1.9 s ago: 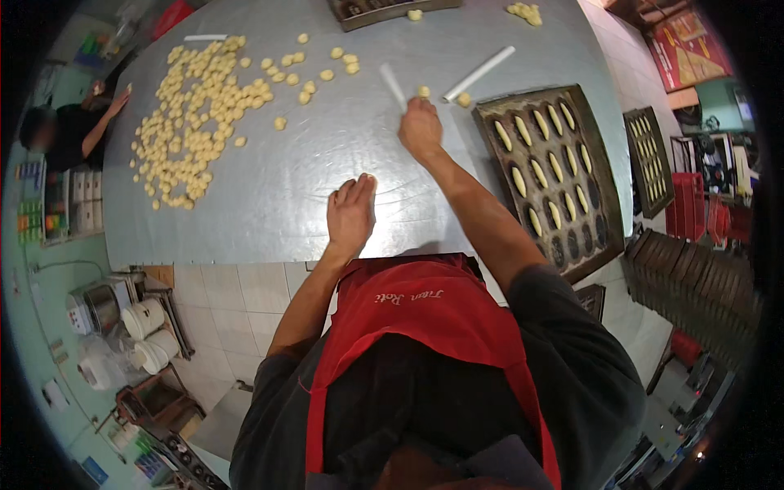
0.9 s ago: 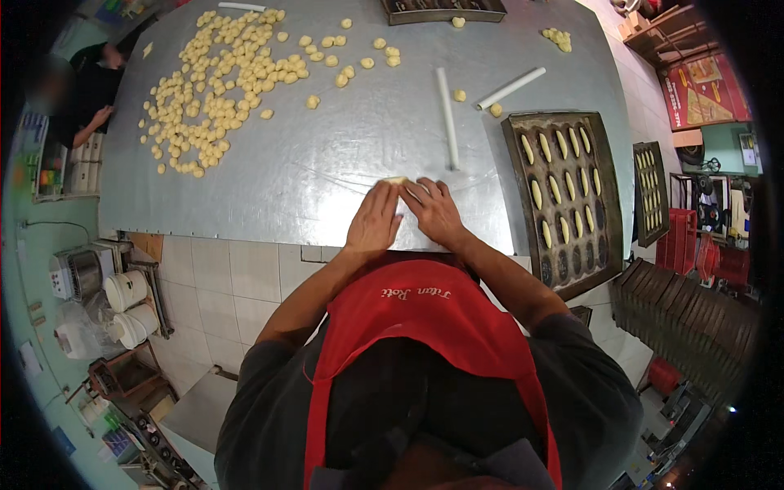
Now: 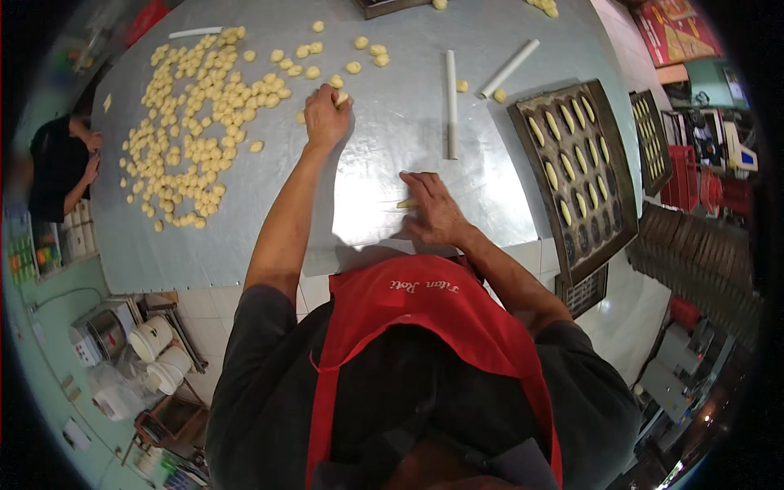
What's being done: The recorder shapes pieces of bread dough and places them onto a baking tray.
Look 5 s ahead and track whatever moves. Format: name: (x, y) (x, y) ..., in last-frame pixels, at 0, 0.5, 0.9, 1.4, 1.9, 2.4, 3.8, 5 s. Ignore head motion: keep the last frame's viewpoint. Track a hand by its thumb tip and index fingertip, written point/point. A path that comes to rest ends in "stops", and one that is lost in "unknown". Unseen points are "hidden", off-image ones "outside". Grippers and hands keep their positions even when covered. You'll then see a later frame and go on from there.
white rolling pin: (451, 104) (451, 104) (451, 104) (459, 168) (430, 199) (442, 57) (442, 57) (418, 181)
piece of dough: (407, 203) (616, 160) (614, 184) stops
piece of dough: (341, 98) (343, 186) (363, 195) (429, 185) (420, 181) (415, 199) (590, 247) (575, 246)
piece of dough: (336, 82) (336, 82) (336, 82) (336, 82) (336, 82) (336, 82) (371, 166) (417, 184)
left hand: (347, 102)/(337, 93) (348, 186)/(343, 180) (366, 194)/(364, 183) (424, 198)/(418, 165) (421, 221)/(420, 190) (424, 223)/(422, 200) (367, 164)/(367, 151) (393, 161)/(375, 128)
right hand: (403, 213)/(403, 184) (614, 170)/(621, 163) (580, 163)/(587, 154) (449, 175)/(447, 157) (441, 207)/(441, 190) (424, 185)/(422, 184) (583, 240)/(594, 230) (425, 175)/(416, 158)

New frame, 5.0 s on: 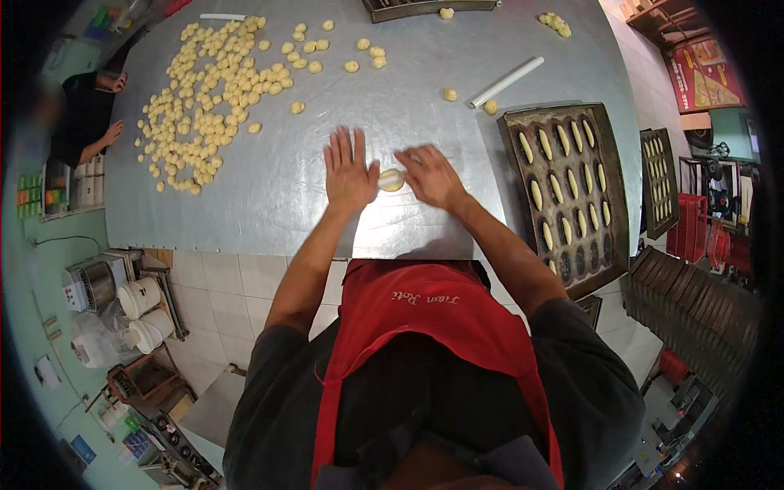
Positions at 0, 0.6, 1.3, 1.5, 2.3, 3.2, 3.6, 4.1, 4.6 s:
white rolling pin: (392, 179) (423, 120) (423, 120) (423, 120) (423, 120) (402, 198) (458, 77) stops
piece of dough: (391, 181) (397, 189) (386, 201) (383, 205) (564, 228) (566, 264) stops
piece of dough: (450, 94) (450, 94) (450, 94) (450, 96) (339, 166) (393, 184) (393, 196) (386, 199) (380, 202)
left hand: (375, 158)/(362, 125) (399, 200)/(389, 172) (383, 125)/(384, 115) (445, 98)/(446, 86) (338, 168)/(339, 158) (380, 198)/(377, 165) (392, 199)/(390, 171) (328, 188)/(327, 176) (356, 85)/(348, 75)
right hand: (404, 175)/(398, 158) (409, 190)/(398, 170) (366, 181)/(375, 158) (375, 210)/(381, 184) (557, 233)/(570, 223) (408, 214)/(414, 191) (406, 193)/(399, 171) (368, 214)/(372, 180) (375, 219)/(377, 181)

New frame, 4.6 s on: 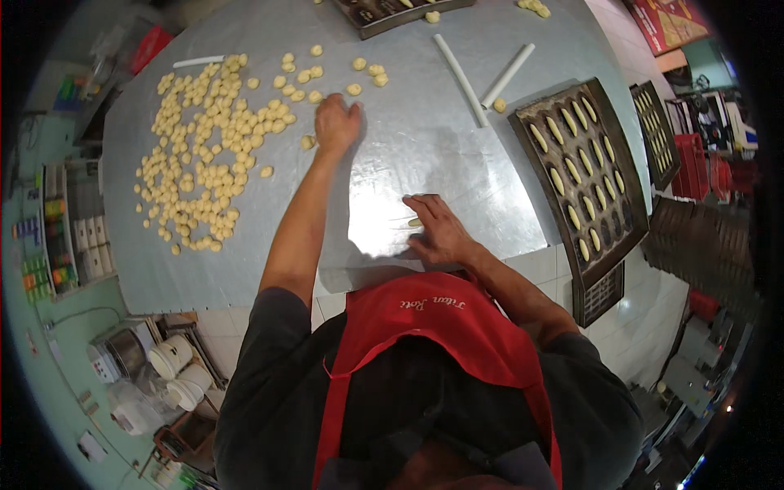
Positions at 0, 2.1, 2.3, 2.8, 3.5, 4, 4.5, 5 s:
white rolling pin: (461, 80) (448, 142) (472, 86) (472, 86) (472, 86) (472, 86) (423, 125) (417, 208)
piece of dough: (415, 222) (610, 228) stops
piece of dough: (354, 89) (438, 199) (436, 204) (473, 199) (520, 193) (617, 220) stops
piece of dough: (499, 105) (499, 105) (499, 105) (499, 105) (488, 120) (373, 198) (415, 197) (415, 195)
left hand: (358, 106)/(347, 98) (434, 206)/(422, 177) (443, 235)/(434, 207) (365, 200)/(361, 192) (487, 123)/(485, 115) (376, 197)/(369, 189) (426, 221)/(423, 194) (398, 202)/(384, 174)
right hand: (412, 239)/(406, 201) (455, 192)/(449, 171) (459, 221)/(445, 208) (407, 234)/(408, 190) (522, 207)/(525, 196) (588, 182)/(595, 169) (447, 146)/(449, 134) (432, 207)/(432, 189)

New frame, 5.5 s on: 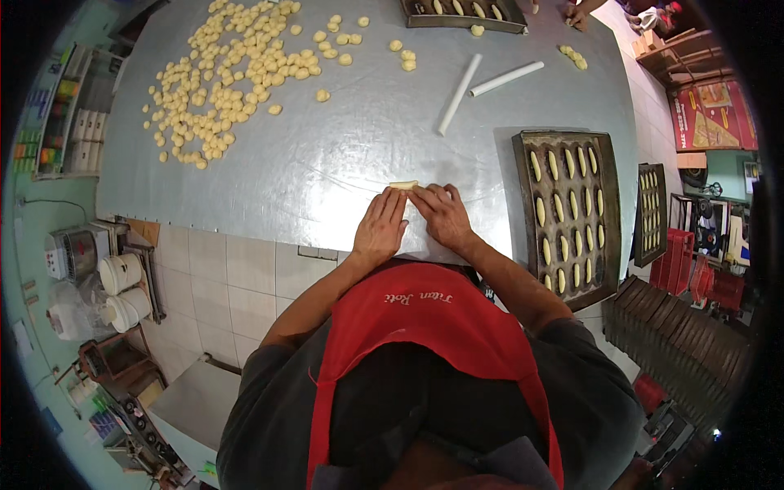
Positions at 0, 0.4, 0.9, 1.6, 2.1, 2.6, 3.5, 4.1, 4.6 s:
piece of dough: (403, 185) (400, 189) (397, 195) (625, 264) (608, 271) stops
left hand: (405, 220)/(403, 195) (322, 190)/(310, 172) (322, 190)/(309, 171) (310, 182)/(299, 165) (308, 179)/(296, 165) (313, 183)/(302, 167) (311, 185)/(300, 167) (312, 184)/(300, 167) (386, 177)/(379, 154)
right hand: (426, 211)/(414, 193) (380, 214)/(387, 179) (394, 208)/(400, 169) (620, 269)/(630, 266) (627, 278)/(634, 280) (565, 232)/(585, 227) (599, 273)/(605, 272) (596, 263)/(603, 265) (600, 293)/(606, 302)

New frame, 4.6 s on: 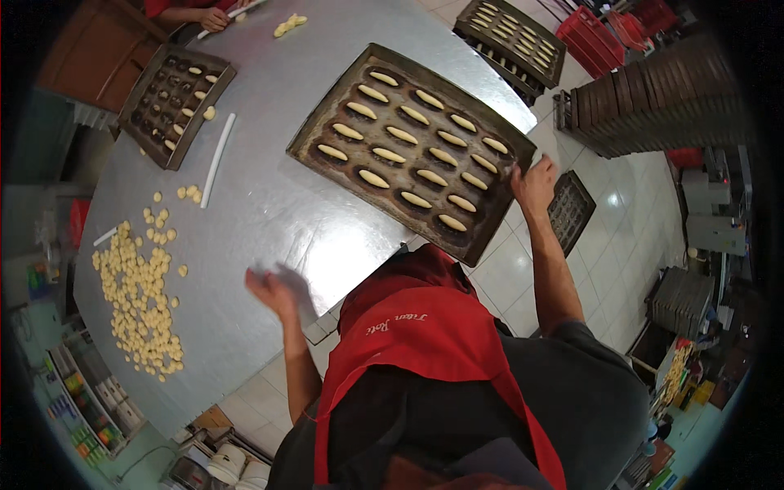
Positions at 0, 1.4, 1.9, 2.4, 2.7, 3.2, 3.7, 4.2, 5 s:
dark baking tray with dough rolls: (413, 149) (511, 28) stops
empty dark baking tray: (568, 211) (568, 211) (568, 211) (568, 211) (568, 211) (568, 211) (564, 201) (591, 222) (611, 199)
right hand: (520, 160)/(536, 159) (502, 67)/(499, 65) (518, 135)/(511, 141) (538, 299)/(536, 307) (543, 255)/(542, 262) (567, 196)/(571, 188) (570, 187)/(572, 181) (600, 241)/(600, 228) (630, 241)/(630, 240)

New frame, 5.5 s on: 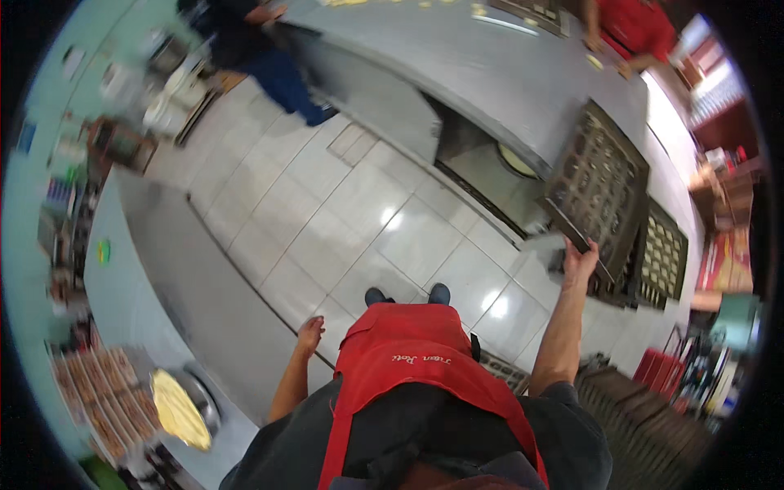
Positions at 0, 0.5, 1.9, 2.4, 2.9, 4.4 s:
empty dark baking tray: (598, 186) (581, 154) hidden hidden hidden hidden
left hand: (322, 316)/(323, 316) (324, 350)/(324, 355) (181, 211)/(184, 216) (181, 157)/(185, 162) (184, 126)/(187, 130) (177, 68)/(179, 72)
right hand: (592, 237)/(585, 232) (448, 243)/(451, 249) (243, 125)/(247, 125) (242, 87)/(246, 91) (222, 57)/(227, 57) outside

